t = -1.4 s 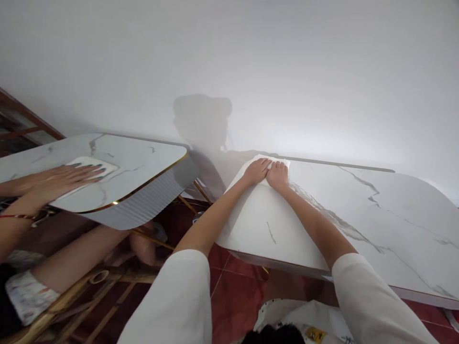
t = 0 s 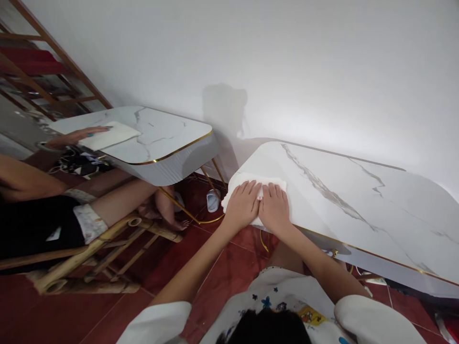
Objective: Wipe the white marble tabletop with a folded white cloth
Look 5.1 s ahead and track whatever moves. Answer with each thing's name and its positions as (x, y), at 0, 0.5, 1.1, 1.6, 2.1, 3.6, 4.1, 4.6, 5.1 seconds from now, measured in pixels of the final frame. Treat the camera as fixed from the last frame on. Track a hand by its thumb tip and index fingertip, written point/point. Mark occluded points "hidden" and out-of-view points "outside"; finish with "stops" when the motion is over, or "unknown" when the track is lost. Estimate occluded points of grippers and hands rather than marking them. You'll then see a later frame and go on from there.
folded white cloth: (258, 200) (276, 179) (283, 152) (286, 147) (295, 149) (265, 188) (271, 199) (285, 185) (292, 163)
left hand: (258, 197)/(262, 184) (275, 177)/(279, 170) (282, 150)/(286, 147) (286, 143)/(290, 141) (295, 147)/(300, 144) (265, 184)/(272, 177) (269, 197)/(276, 186) (283, 182)/(287, 174) (290, 159)/(295, 155)
right hand: (263, 197)/(263, 185) (279, 177)/(278, 170) (287, 151)/(286, 147) (290, 144)/(291, 144) (299, 148)/(300, 146) (267, 188)/(274, 177) (273, 201)/(278, 188) (287, 185)/(288, 179) (295, 161)/(295, 159)

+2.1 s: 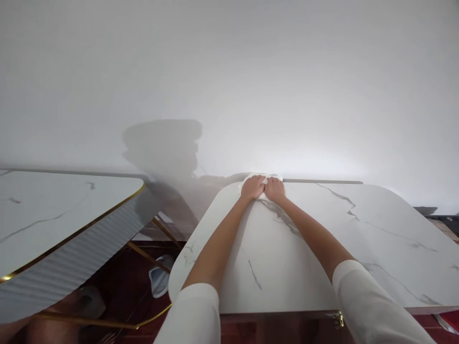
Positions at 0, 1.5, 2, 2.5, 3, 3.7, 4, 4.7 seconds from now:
folded white cloth: (263, 185) (234, 258) (247, 275) (261, 243) (263, 205) (264, 186) (268, 184) (276, 188)
left hand: (262, 183)/(267, 179) (233, 254)/(241, 236) (243, 274)/(249, 249) (257, 239)/(260, 225) (261, 202)/(265, 195) (261, 184)/(265, 180) (266, 182)/(268, 178) (274, 186)/(277, 181)
right hand: (267, 184)/(267, 181) (237, 259)/(244, 237) (250, 280)/(252, 253) (264, 245)/(264, 232) (266, 204)/(265, 200) (267, 185)/(266, 183) (272, 182)/(271, 180) (280, 188)/(279, 183)

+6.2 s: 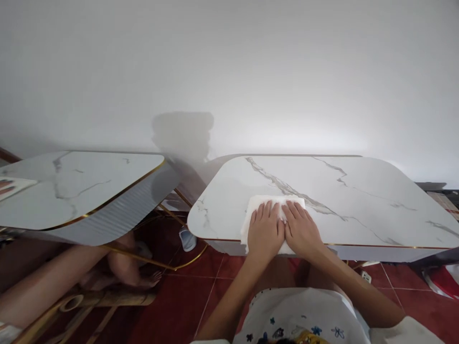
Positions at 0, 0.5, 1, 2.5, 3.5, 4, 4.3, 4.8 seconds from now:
folded white cloth: (276, 222) (278, 179) (274, 163) (284, 171) (283, 223) (290, 189) (287, 172) (282, 163)
left hand: (276, 219)/(277, 203) (277, 178)/(279, 173) (276, 162)/(277, 158) (284, 169)/(285, 165) (289, 224)/(287, 205) (294, 188)/(291, 181) (288, 171)/(288, 169) (283, 160)/(284, 158)
right hand: (287, 220)/(282, 206) (283, 178)/(280, 172) (280, 162)/(277, 158) (289, 170)/(287, 163) (294, 226)/(287, 209) (298, 189)/(292, 179) (293, 172)/(289, 165) (288, 161)/(285, 155)

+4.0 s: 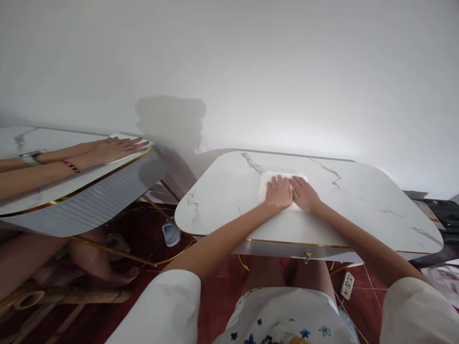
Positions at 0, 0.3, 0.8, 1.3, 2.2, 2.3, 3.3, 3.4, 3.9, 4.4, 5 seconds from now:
folded white cloth: (285, 189) (284, 172) (279, 163) (285, 160) (288, 181) (287, 186) (303, 228) (301, 226) (298, 187) (294, 165) (294, 159)
left hand: (289, 189)/(287, 182) (285, 171)/(285, 169) (280, 160)/(281, 158) (286, 158)/(287, 157) (289, 180)/(290, 173) (289, 186)/(290, 177) (308, 229)/(306, 210) (308, 227)/(306, 208) (301, 187)/(300, 178) (296, 164)/(296, 160) (297, 158)/(296, 156)
right hand: (293, 190)/(288, 180) (289, 173)/(286, 166) (285, 162)/(282, 155) (291, 159)/(288, 154) (294, 180)/(292, 172) (293, 186)/(291, 177) (315, 230)/(308, 212) (314, 228)/(307, 210) (306, 186)/(301, 177) (301, 164)/(297, 158) (301, 157)/(296, 154)

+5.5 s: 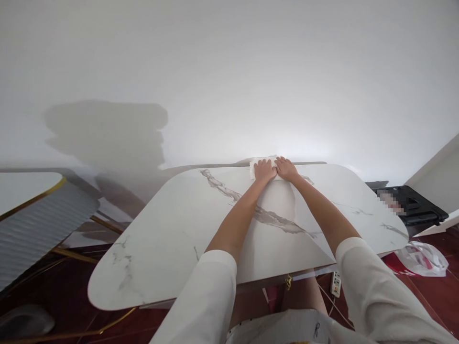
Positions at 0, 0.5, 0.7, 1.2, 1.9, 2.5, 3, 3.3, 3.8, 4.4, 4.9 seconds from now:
folded white cloth: (271, 168) (268, 168) (269, 169) (270, 178) (267, 220) (270, 254) (284, 233) (274, 199) (266, 176) (268, 170) (278, 169)
left hand: (273, 167)/(271, 165) (268, 163)/(268, 163) (269, 164)/(270, 166) (270, 176)/(270, 173) (268, 218)/(268, 206) (272, 252)/(269, 231) (284, 229)/(284, 218) (273, 196)/(276, 194) (265, 173)/(267, 172) (268, 167)/(269, 167) (278, 167)/(279, 167)
right hand: (277, 166)/(273, 163) (274, 164)/(273, 166) (274, 164)/(272, 164) (275, 175)/(271, 170) (271, 218)/(268, 210) (280, 251)/(274, 234) (292, 227)/(284, 218) (279, 196)/(277, 193) (272, 173)/(269, 171) (274, 166)/(271, 165) (284, 165)/(281, 164)

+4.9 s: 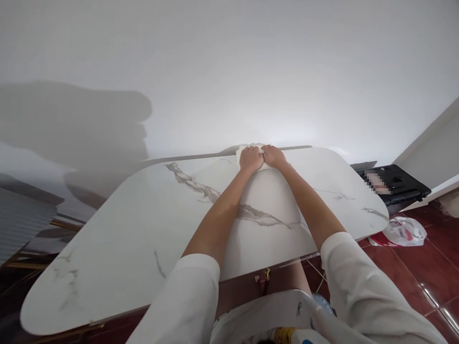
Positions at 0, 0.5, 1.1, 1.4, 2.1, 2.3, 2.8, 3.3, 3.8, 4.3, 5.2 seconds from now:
folded white cloth: (258, 157) (262, 168) (262, 203) (261, 225) (281, 239) (282, 233) (269, 180) (262, 159) (274, 156) (276, 159) (278, 204)
left hand: (258, 154)/(260, 153) (263, 165)/(263, 164) (264, 201)/(265, 192) (263, 221)/(261, 204) (286, 238)/(279, 216) (288, 230)/(281, 211) (271, 178)/(270, 175) (264, 155)/(265, 154) (275, 151)/(274, 150) (278, 156)/(277, 154) (281, 203)/(277, 189)
right hand: (265, 152)/(262, 150) (269, 164)/(265, 160) (270, 199)/(266, 192) (269, 219)/(266, 206) (293, 235)/(283, 220) (293, 228)/(283, 216) (277, 176)/(271, 173) (270, 155)/(265, 152) (280, 150)/(275, 147) (284, 155)/(279, 150) (287, 199)/(281, 188)

